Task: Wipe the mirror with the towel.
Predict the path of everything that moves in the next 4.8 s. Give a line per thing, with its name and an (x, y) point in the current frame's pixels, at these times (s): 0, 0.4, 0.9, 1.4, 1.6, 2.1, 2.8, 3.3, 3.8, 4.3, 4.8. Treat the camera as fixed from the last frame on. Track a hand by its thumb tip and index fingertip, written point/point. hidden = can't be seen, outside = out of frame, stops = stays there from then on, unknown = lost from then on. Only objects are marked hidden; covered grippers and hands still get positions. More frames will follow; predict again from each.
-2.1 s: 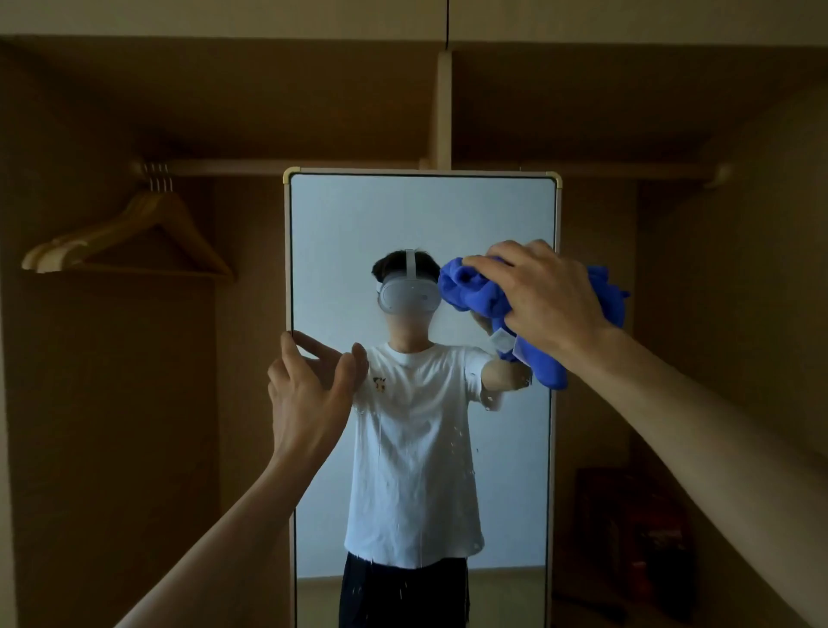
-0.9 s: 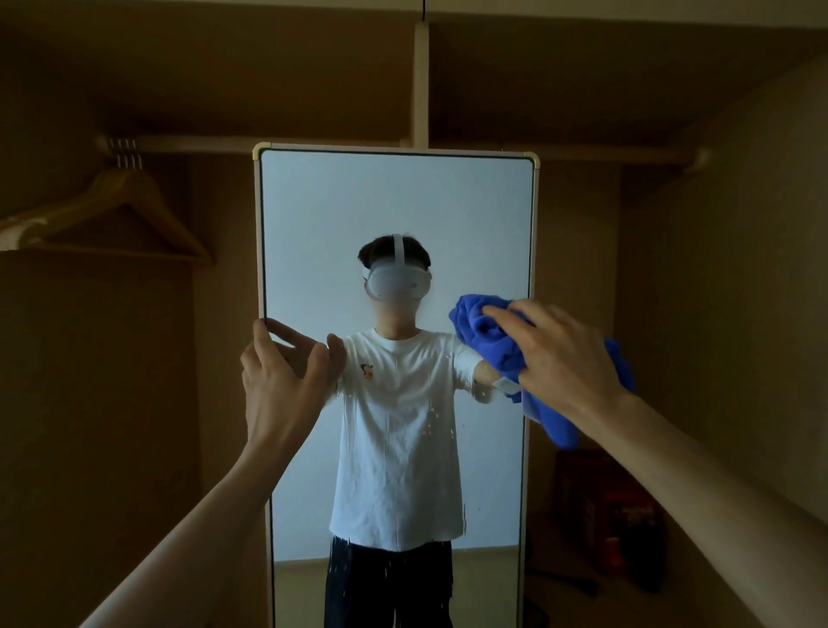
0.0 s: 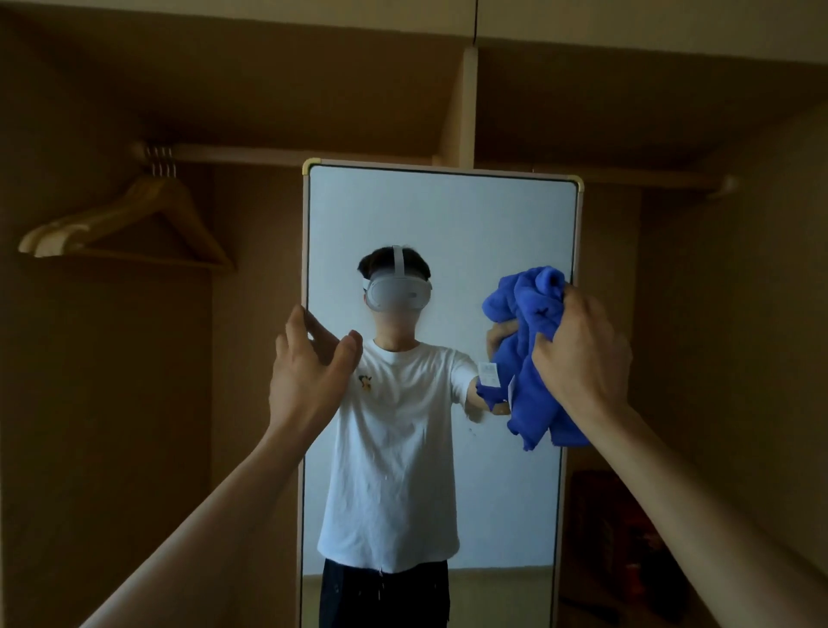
blue towel: (537, 350) (468, 351) (354, 364) (377, 370) (376, 383) (374, 463) (393, 444) (443, 395) (470, 452) (504, 381) (508, 445)
left hand: (355, 334)/(302, 306) (332, 340)/(301, 306) (294, 360)/(305, 318) (287, 385)/(307, 352) (279, 372)/(306, 367) (285, 385)/(306, 378) (298, 409)/(308, 383) (323, 402)/(318, 389) (346, 420)/(302, 386) (361, 427)/(300, 392) (362, 434)/(299, 397)
right hand: (541, 326)/(556, 300) (468, 331)/(479, 291) (348, 339)/(341, 291) (357, 351)/(324, 319) (352, 376)/(317, 345) (342, 472)/(317, 445) (360, 450)/(337, 426) (428, 402)/(393, 355) (448, 463)/(409, 438) (484, 368)/(449, 334) (478, 462)/(450, 443)

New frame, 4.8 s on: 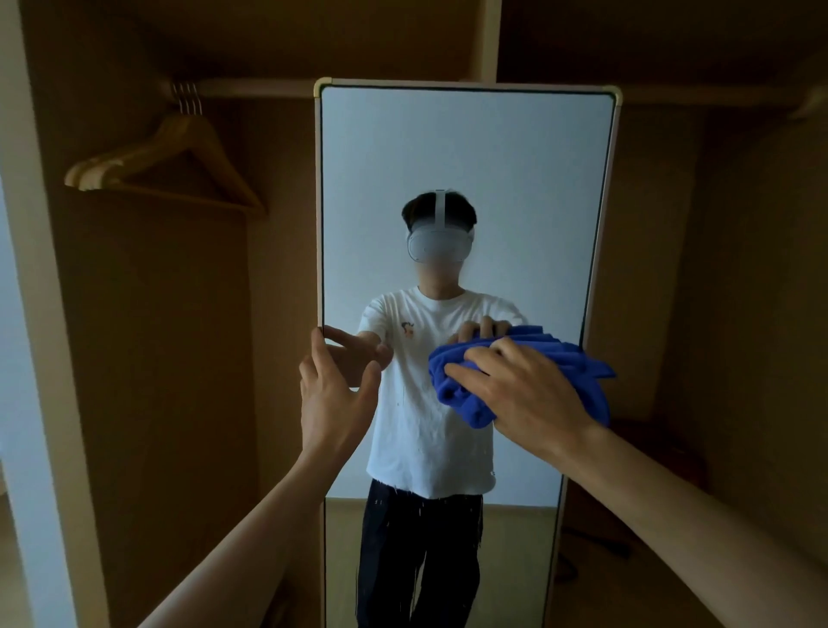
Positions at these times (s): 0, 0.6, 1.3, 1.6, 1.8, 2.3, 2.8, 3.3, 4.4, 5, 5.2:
blue towel: (515, 375) (551, 326) (583, 336) (587, 353) (569, 404) (574, 359) (522, 357) (393, 360) (386, 446) (400, 422) (403, 460)
left hand: (374, 361)/(316, 325) (374, 368)/(316, 330) (378, 368)/(319, 328) (378, 370)/(317, 332) (379, 369)/(318, 331) (369, 362)/(310, 324) (349, 365)/(316, 326) (318, 352)/(316, 326) (299, 375)/(320, 362) (315, 415)/(324, 387) (320, 433)/(328, 393)
right hand: (485, 391)/(458, 372) (533, 322)/(502, 279) (564, 326)/(535, 286) (571, 352)/(545, 303) (562, 415)/(538, 356) (580, 335)/(591, 309) (536, 334)/(543, 321) (392, 349)/(399, 307) (348, 460)/(330, 426) (369, 428)/(349, 403) (365, 476)/(348, 450)

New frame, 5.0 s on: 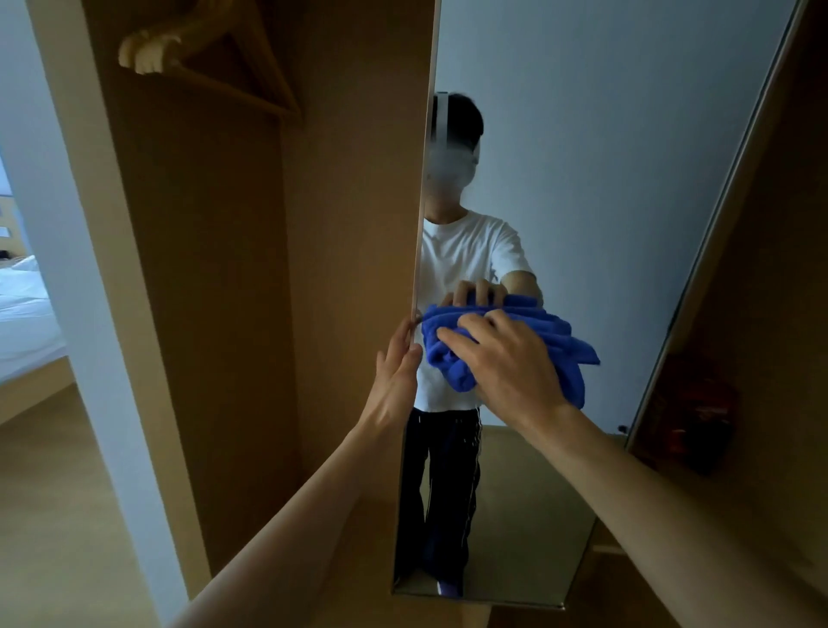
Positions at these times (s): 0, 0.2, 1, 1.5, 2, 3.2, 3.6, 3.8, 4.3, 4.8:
blue towel: (505, 348) (502, 384) (541, 393) (587, 347) (607, 372) (687, 338) (653, 418) (653, 399) (624, 373) (510, 367)
left hand: (413, 340)/(413, 313) (417, 358)/(423, 318) (461, 372)/(420, 325) (472, 364)/(410, 330) (474, 364)/(411, 329) (468, 372)/(410, 334) (463, 374)/(408, 336) (460, 375)/(407, 335) (452, 375)/(409, 333) (428, 405)/(420, 348)
right hand: (471, 353)/(448, 328) (463, 398)/(443, 374) (501, 405)/(483, 382) (558, 350)/(532, 323) (582, 371)/(552, 342) (669, 329)/(641, 292) (648, 429)/(620, 375) (657, 388)/(655, 347) (625, 358)/(650, 333) (512, 362)/(520, 322)

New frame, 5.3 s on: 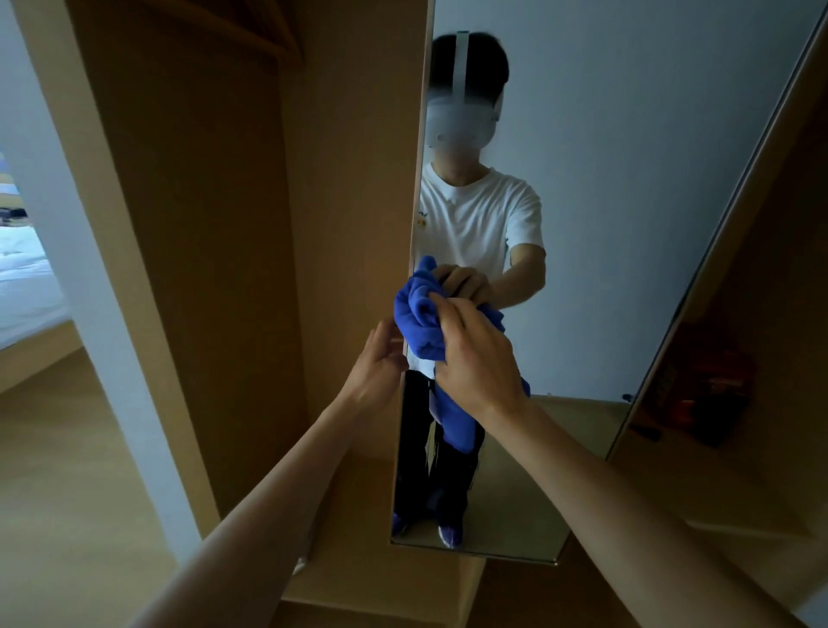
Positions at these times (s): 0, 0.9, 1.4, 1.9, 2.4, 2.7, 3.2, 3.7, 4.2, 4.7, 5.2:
blue towel: (442, 347) (473, 412) (495, 380) (517, 392) (535, 416) (552, 403) (577, 407) (628, 400) (629, 426) (633, 388) (676, 385)
left hand: (396, 363)/(413, 325) (398, 348)/(410, 342) (411, 386)/(406, 345) (429, 404)/(408, 346) (438, 397)/(401, 348) (438, 399)/(399, 348) (445, 404)/(397, 353) (456, 410)/(401, 359) (459, 405)/(398, 360) (462, 411)/(401, 361) (453, 411)/(401, 361)
right hand: (447, 353)/(434, 304) (436, 436)/(419, 400) (461, 383)/(446, 361) (489, 390)/(470, 364) (500, 433)/(487, 404) (524, 403)/(503, 377) (540, 417)/(526, 393) (602, 393)/(578, 364) (591, 431)/(574, 405) (591, 391)/(575, 368) (646, 384)/(634, 345)

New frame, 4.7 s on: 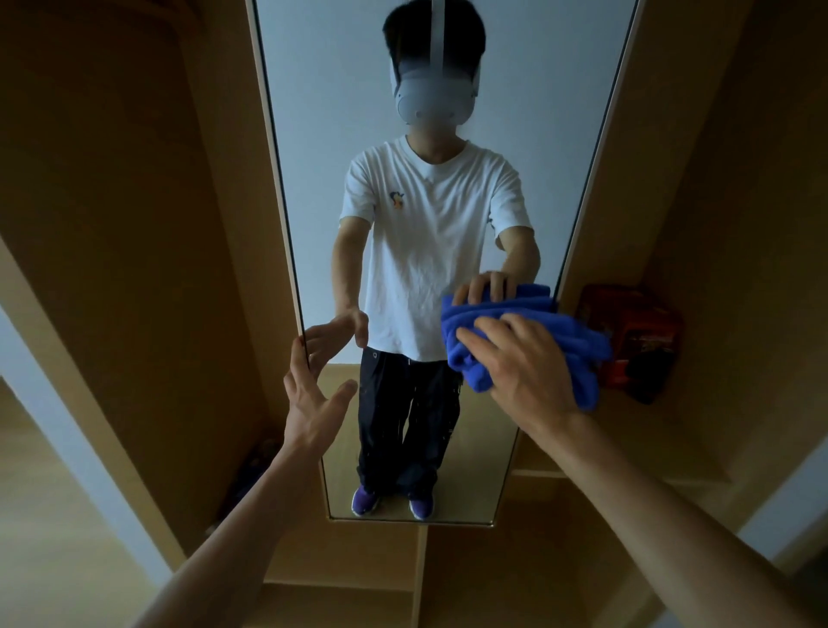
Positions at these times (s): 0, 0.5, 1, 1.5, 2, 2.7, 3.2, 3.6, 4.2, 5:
blue towel: (521, 347) (559, 341) (530, 401) (519, 349) (468, 345) (320, 377) (365, 380) (377, 436) (376, 429) (405, 419)
left hand: (356, 381)/(299, 336) (353, 383)/(300, 336) (353, 384)/(300, 337) (344, 384)/(302, 337) (326, 392)/(311, 338) (276, 354)/(316, 362) (267, 351)/(309, 349) (279, 362)/(315, 360) (298, 395)/(318, 389) (325, 425)/(316, 404)
right hand: (483, 353)/(468, 331) (533, 342)/(520, 304) (529, 409)/(517, 358) (523, 353)/(551, 312) (471, 354)/(495, 316) (326, 387)/(313, 331) (340, 391)/(317, 355) (348, 465)/(329, 426) (353, 441)/(334, 406) (385, 423)/(370, 389)

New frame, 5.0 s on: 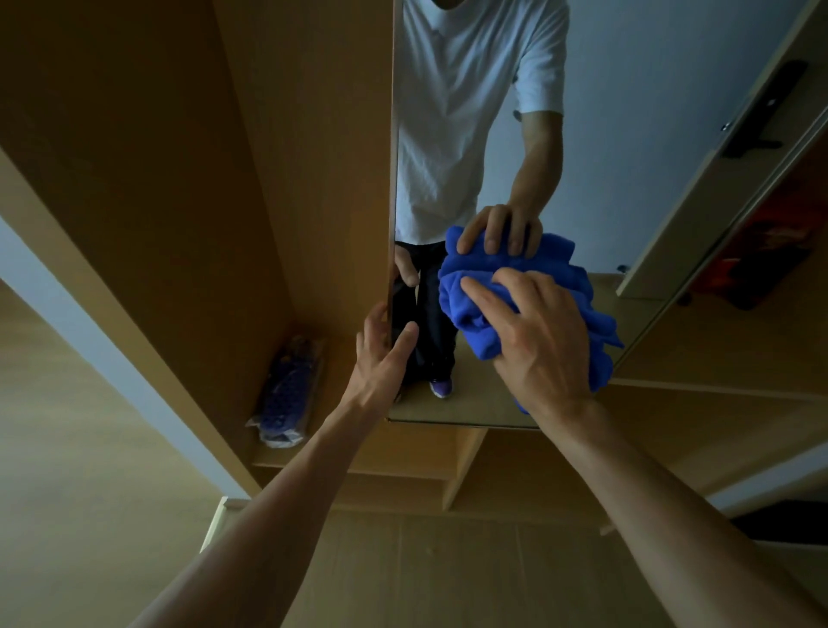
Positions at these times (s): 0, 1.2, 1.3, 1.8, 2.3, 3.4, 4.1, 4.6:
blue towel: (524, 317) (579, 353) (587, 345) (630, 338) (683, 317) (668, 324) (594, 321) (462, 324)
left hand: (413, 323)/(387, 297) (452, 326)/(386, 281) (454, 325)/(386, 278) (456, 329)/(386, 281) (460, 332)/(384, 286) (444, 334)/(385, 286) (433, 349)/(395, 288) (405, 312)/(387, 286)
right hand: (491, 322)/(477, 277) (537, 371)/(519, 334) (549, 351)/(532, 316) (581, 344)/(566, 312) (646, 313)/(634, 278) (679, 333)/(709, 283) (599, 323)/(631, 293) (451, 334)/(483, 287)

